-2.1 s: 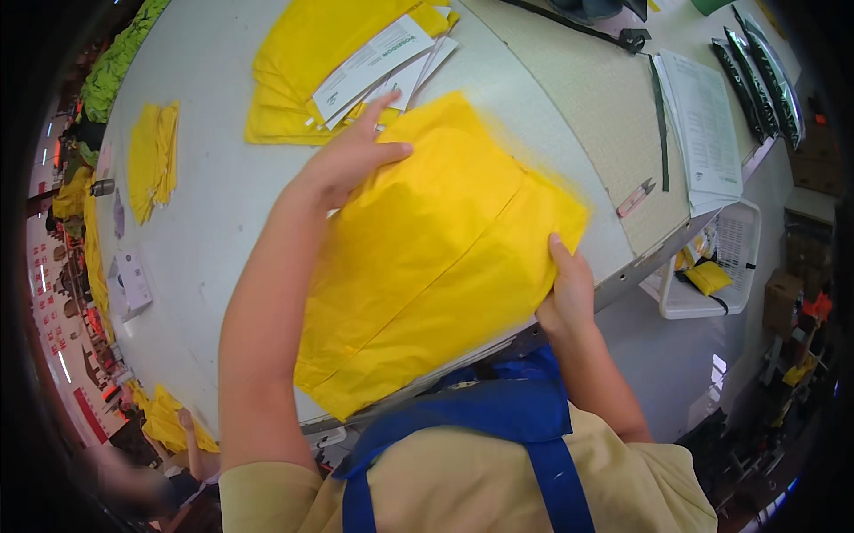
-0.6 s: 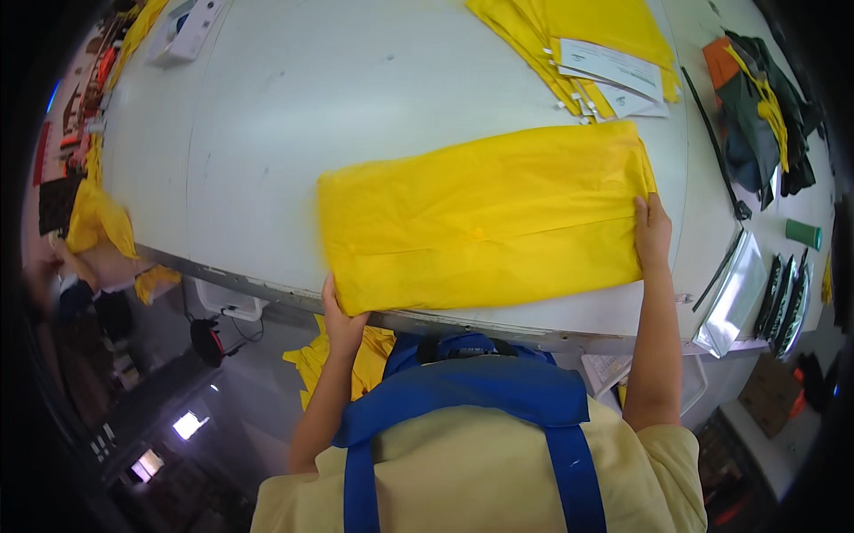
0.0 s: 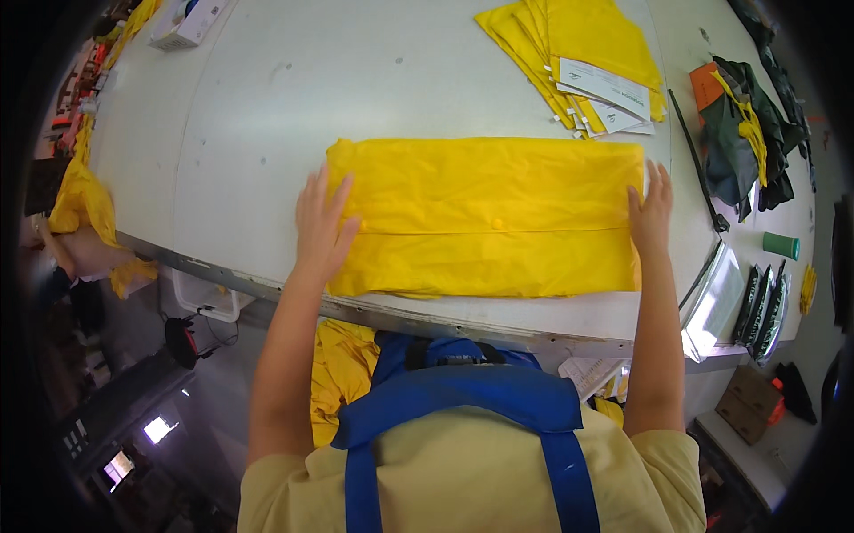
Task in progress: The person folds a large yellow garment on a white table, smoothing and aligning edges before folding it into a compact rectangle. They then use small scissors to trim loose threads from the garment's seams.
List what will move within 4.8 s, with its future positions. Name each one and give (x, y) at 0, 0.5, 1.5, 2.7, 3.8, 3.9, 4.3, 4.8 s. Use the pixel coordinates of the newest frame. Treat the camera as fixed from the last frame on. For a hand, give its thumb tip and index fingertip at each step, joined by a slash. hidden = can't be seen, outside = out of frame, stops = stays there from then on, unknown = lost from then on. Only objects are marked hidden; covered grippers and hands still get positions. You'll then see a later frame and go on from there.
yellow garment: (487, 219) (491, 226) (593, 245) (500, 222) (443, 235) (445, 243) (466, 259) (448, 324)
left hand: (357, 220)/(352, 181) (389, 195)/(377, 159) (542, 284)/(549, 234) (471, 277)/(471, 245) (466, 266)/(472, 254) (478, 278)/(494, 268) (462, 318)/(474, 306) (425, 290)/(437, 266)
right hand: (632, 190)/(646, 167) (617, 199)/(628, 172) (564, 318)/(558, 298) (554, 304)/(552, 295) (473, 324)/(500, 261) (465, 346)/(500, 262) (508, 312)/(523, 261) (505, 371)/(512, 297)

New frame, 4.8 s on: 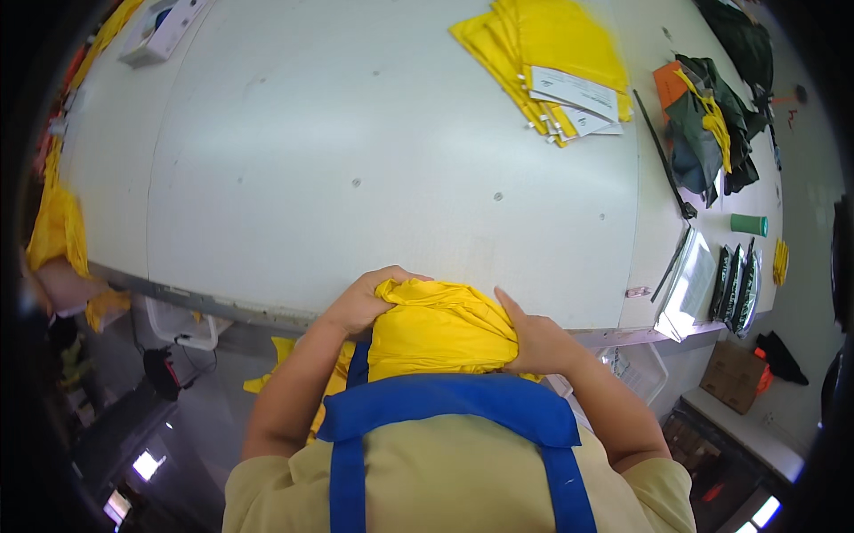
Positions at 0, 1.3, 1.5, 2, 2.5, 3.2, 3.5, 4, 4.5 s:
yellow garment: (443, 330) (545, 273) (540, 270) (451, 359) (527, 297) (492, 292) (468, 302) (477, 295) (485, 295)
yellow zip pouch with leaflet: (571, 43) (486, 91) (432, 178) (409, 221) (402, 208) (408, 233) (422, 214) (419, 219) (440, 195)
pair of yellow pouches with leaflets: hidden (537, 41) (444, 81) stops
left hand: (418, 299)/(426, 275) (417, 169)/(404, 166) (384, 264)/(365, 254) (418, 324)/(426, 288) (384, 278)/(398, 261) (425, 323)/(439, 297) (403, 274)/(404, 246) (432, 295)/(435, 268) (456, 263)/(457, 252)
right hand: (502, 369)/(501, 298) (554, 327)/(566, 302) (557, 330)/(569, 301) (515, 385)/(512, 330) (560, 347)/(569, 313) (514, 316)/(521, 287) (483, 328)/(498, 295) (485, 320)/(498, 288) (489, 321)/(519, 274)

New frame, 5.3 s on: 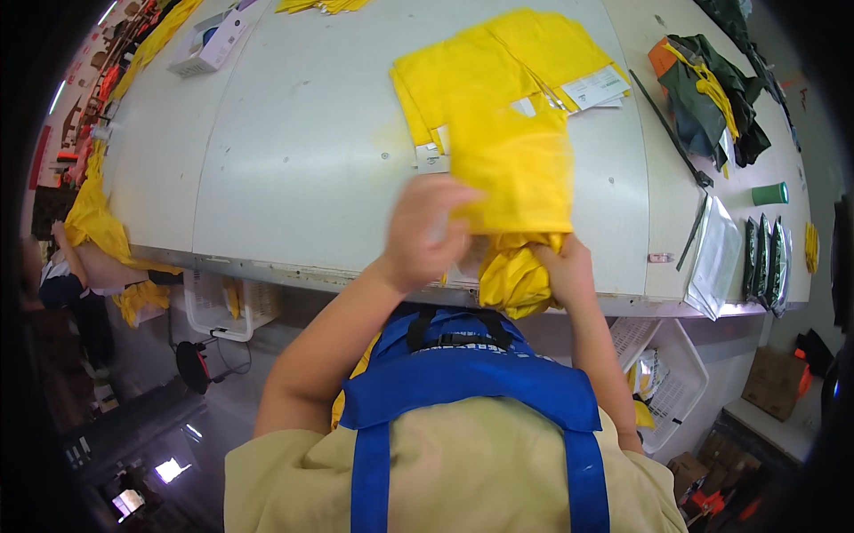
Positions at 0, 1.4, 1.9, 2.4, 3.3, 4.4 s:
yellow garment: (518, 269) (493, 245) (489, 252) (490, 262) (474, 262) hidden
yellow zip pouch with leaflet: (510, 171) (489, 165) (481, 164) (483, 173) (465, 170) (475, 191)
left hand: (460, 227)/(472, 193) (466, 245)/(450, 202) (475, 241)/(451, 200) (463, 253)/(472, 218) (456, 246)/(448, 217) (528, 257)/(531, 250)
right hand: (535, 243)/(543, 235) (534, 222)/(537, 208) (507, 213)/(501, 200) unknown

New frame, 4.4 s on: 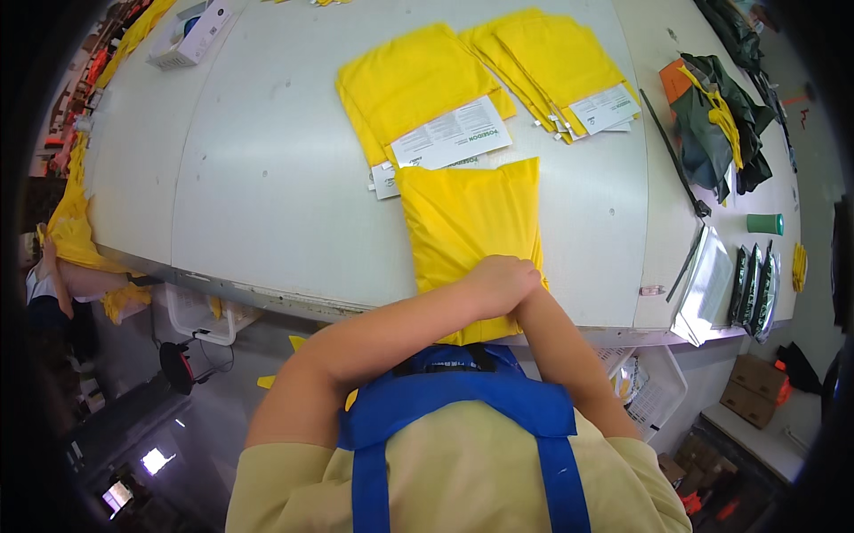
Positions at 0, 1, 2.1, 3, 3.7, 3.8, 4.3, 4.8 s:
yellow garment: hidden (435, 310) (475, 215) (498, 234) (493, 267) (497, 272) (505, 277) (494, 265)
yellow zip pouch with leaflet: (474, 224) (458, 217) (525, 279) (521, 289) (531, 300) (532, 306) (542, 311) (535, 305)
left hand: (523, 294)/(527, 286) (423, 307)/(434, 259) (464, 242)/(441, 221) (486, 263)/(475, 234) (486, 247)/(494, 245) (490, 248)/(499, 255) (487, 259)/(487, 253) (479, 219)/(475, 210)

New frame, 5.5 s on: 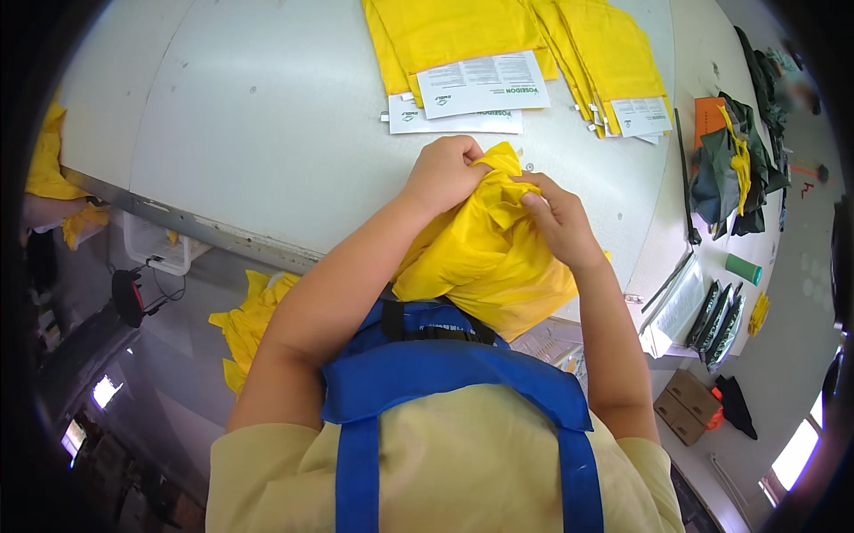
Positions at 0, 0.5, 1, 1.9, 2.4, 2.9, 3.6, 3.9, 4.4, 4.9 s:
yellow garment: (480, 233) (457, 258) (448, 262) (477, 210) (467, 205) (486, 180) (478, 188) (496, 158) hidden hidden
yellow zip pouch with leaflet: (527, 282) (527, 264) (517, 266) (529, 233) (526, 222) (526, 212) (521, 209) (530, 209) (528, 203) (534, 216)
left hand: (487, 170)/(479, 165) (471, 182)/(469, 177) (467, 191)/(472, 186) (438, 192)/(441, 191) (434, 237)/(428, 234) (446, 237)/(439, 233) (443, 213)/(436, 195) (452, 178)/(443, 168) (473, 176)/(465, 172) (507, 205)/(505, 196)
right hand: (522, 197)/(513, 180) (486, 191)/(503, 185) (478, 178)/(495, 161) (446, 271)/(451, 238) (445, 259)/(440, 225) (456, 238)/(453, 218) (459, 236)/(457, 214) (470, 212)/(471, 171) (454, 215)/(473, 159) (473, 232)/(496, 186)

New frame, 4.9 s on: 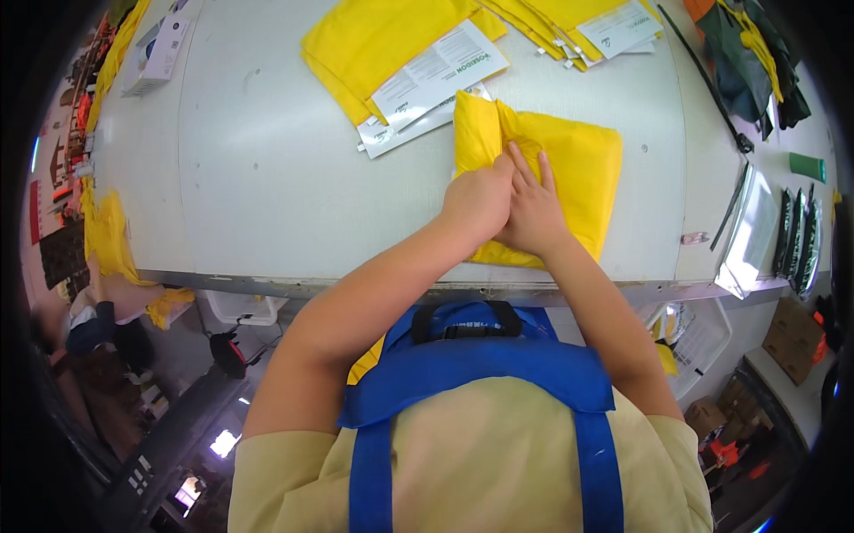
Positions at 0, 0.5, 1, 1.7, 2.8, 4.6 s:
yellow zip pouch with leaflet: (540, 184) (560, 187) (559, 179) (612, 189) hidden hidden
yellow garment: hidden hidden hidden hidden (389, 374) (182, 365)
left hand: (505, 183)/(501, 174) (512, 171)/(511, 163) (491, 191)/(475, 161) (572, 280)/(573, 192) (435, 360)/(423, 350) unknown
right hand: (484, 220)/(490, 167) (503, 270)/(502, 261) (514, 193)/(516, 190) (561, 264)/(621, 223) (489, 294)/(491, 280) (527, 409)/(379, 341)

